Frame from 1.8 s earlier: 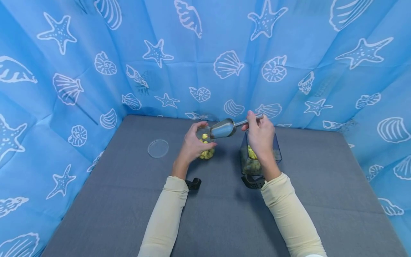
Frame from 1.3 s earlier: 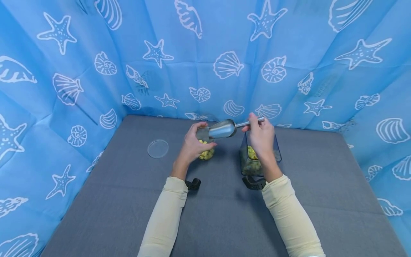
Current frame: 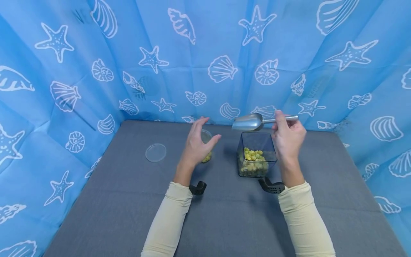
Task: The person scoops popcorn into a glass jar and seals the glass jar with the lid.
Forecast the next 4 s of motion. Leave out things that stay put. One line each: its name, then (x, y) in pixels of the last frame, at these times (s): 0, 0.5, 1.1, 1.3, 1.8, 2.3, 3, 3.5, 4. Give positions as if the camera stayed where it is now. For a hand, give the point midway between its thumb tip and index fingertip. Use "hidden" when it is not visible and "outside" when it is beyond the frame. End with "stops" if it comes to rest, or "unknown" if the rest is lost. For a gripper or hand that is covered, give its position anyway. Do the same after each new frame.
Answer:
metal scoop: (254, 121) (266, 128) (265, 138) (264, 142) (259, 145) (257, 146) (255, 148) stops
left hand: (218, 126) (236, 130) (253, 141) (255, 142) (259, 143) stops
right hand: (282, 114) (295, 112) (285, 119) (280, 123) (269, 131) (267, 134) (266, 136) (269, 135) (269, 134)

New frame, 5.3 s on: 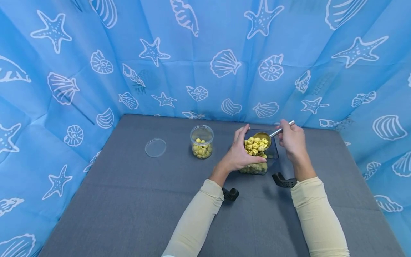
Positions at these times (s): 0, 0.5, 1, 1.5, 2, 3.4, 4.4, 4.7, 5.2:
metal scoop: (263, 140) (264, 140) (264, 138) (266, 136) (268, 134) (271, 130) (260, 121) (252, 119) (239, 119)
scoopful of yellow popcorn: (256, 145) (256, 145) (257, 144) (258, 143) (260, 140) (265, 134) (254, 124) (246, 122) (233, 121)
right hand: (284, 124) (284, 122) (285, 120) (287, 118) (289, 116) (292, 115) (289, 110) (283, 110) (270, 112)

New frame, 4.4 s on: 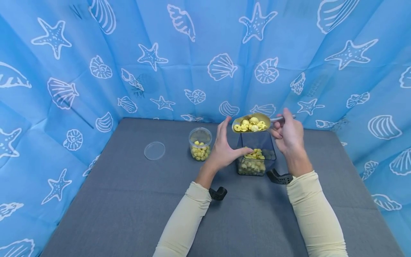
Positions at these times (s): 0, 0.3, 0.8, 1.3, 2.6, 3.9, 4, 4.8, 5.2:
metal scoop: (257, 122) (249, 121) (236, 120) (228, 122) (221, 128) (229, 122) (232, 120) (262, 124) (265, 132)
scoopful of yellow popcorn: (250, 126) (243, 124) (231, 123) (222, 125) (215, 131) hidden hidden hidden hidden
left hand: (244, 131) (236, 126) (223, 123) (212, 125) (211, 133) (212, 130) (212, 129) (238, 128) (252, 136)
right hand: (285, 112) (278, 112) (267, 113) (256, 116) (247, 117) (258, 113) (262, 111) (294, 106) (291, 111)

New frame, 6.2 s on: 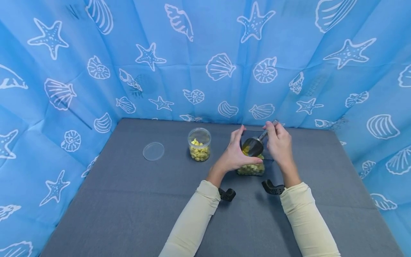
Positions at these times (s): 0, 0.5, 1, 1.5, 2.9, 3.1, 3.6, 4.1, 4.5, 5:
metal scoop: (255, 146) (254, 147) (254, 148) (254, 147) (258, 144) (259, 143) (259, 141) (260, 139) (260, 137) (262, 135)
scoopful of yellow popcorn: hidden hidden hidden hidden (251, 152) (252, 151) (252, 149) (252, 148) (253, 145) (254, 142)
right hand: (270, 126) (267, 128) (264, 131) (264, 131) (274, 126) (278, 126) (275, 123) (277, 122) (278, 120) (280, 118)

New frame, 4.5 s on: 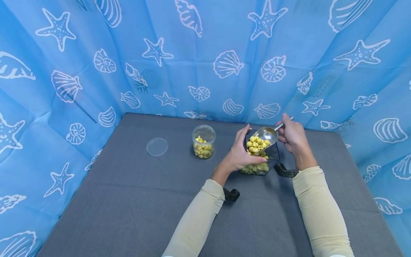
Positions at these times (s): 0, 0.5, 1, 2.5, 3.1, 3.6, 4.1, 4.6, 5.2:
metal scoop: (266, 136) (267, 134) (269, 134) (250, 124) (236, 124) (229, 125) (227, 126) stops
scoopful of yellow popcorn: (258, 144) (259, 141) (261, 138) (243, 128) (230, 127) (223, 128) (222, 129) (220, 132) hidden
left hand: (261, 140) (261, 140) (261, 140) (241, 128) (221, 122) (214, 125) (214, 130) stops
right hand: (285, 120) (286, 118) (288, 117) (280, 115) (267, 115) (258, 117) (256, 118) (253, 118) (251, 118)

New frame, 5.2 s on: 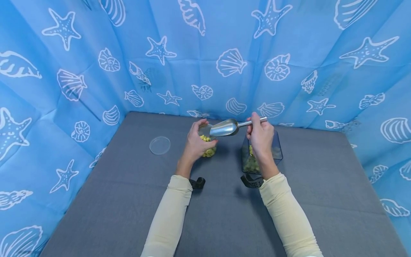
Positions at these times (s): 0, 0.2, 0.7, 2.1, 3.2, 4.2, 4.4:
metal scoop: (229, 128) (229, 128) (231, 126) (270, 123) (273, 138) stops
left hand: (216, 130) (216, 130) (216, 131) (246, 131) (267, 142) stops
right hand: (254, 117) (254, 117) (259, 117) (305, 110) (289, 121) (275, 133) (273, 135)

